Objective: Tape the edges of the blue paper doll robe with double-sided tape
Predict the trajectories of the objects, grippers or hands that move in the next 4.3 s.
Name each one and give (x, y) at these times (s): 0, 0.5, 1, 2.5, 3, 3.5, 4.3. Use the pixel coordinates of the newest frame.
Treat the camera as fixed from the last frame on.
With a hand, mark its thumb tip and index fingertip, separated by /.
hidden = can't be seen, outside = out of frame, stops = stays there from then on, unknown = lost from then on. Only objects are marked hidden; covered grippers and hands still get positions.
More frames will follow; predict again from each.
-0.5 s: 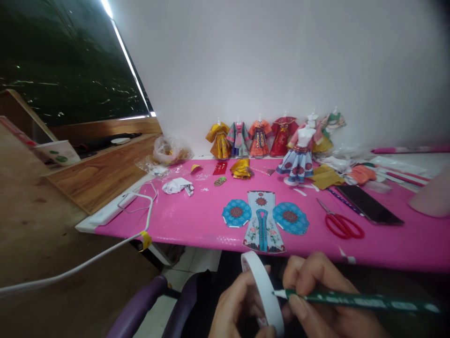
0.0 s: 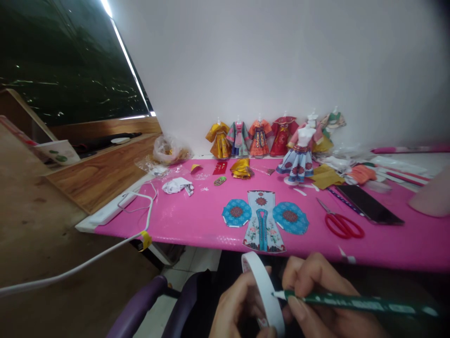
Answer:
white double-sided tape roll: hidden (264, 295) (252, 283) (253, 279) (246, 273) (242, 267) (244, 270)
green pen-shaped craft knife: (355, 302) (359, 295) (313, 294) (320, 292) (316, 292) (315, 291) (320, 294)
right hand: (293, 288)/(304, 308) (298, 283)/(306, 302) (276, 294)/(272, 285) (274, 297)/(289, 274) (265, 290)/(285, 276) (267, 286)/(291, 276) (267, 294)/(289, 274)

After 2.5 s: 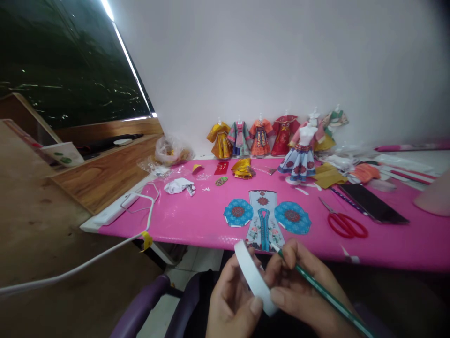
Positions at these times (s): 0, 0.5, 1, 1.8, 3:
white double-sided tape roll: (255, 278) (248, 272) (244, 266) (245, 269) (247, 270)
green pen-shaped craft knife: (322, 291) (317, 291) (316, 289) (321, 293) (334, 294)
left hand: (256, 301)/(252, 256) (258, 294)/(247, 253) (256, 290)/(242, 258) (256, 297)/(244, 262) (253, 279)/(253, 265)
right hand: (276, 296)/(291, 273) (267, 290)/(287, 275) (269, 285)/(293, 276) (269, 293)/(290, 273) (270, 298)/(291, 270)

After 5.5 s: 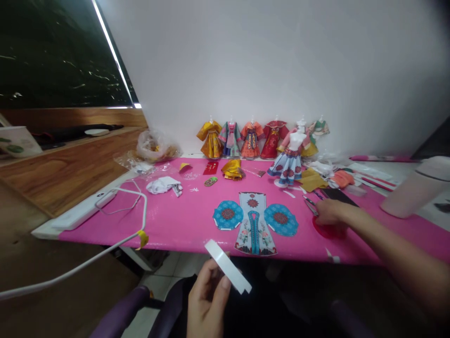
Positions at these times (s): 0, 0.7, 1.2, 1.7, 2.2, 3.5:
white double-sided tape roll: (227, 267) (233, 268) (234, 274) (238, 281) (241, 281) (245, 281)
red-handled scissors: (323, 222) (308, 240) (281, 272) (281, 274) (276, 279) (282, 280)
left hand: (229, 270)/(231, 264) (235, 273)/(237, 262) (238, 281)/(242, 267) (240, 287)/(243, 273) (244, 290)/(247, 275) (246, 293)/(249, 281)

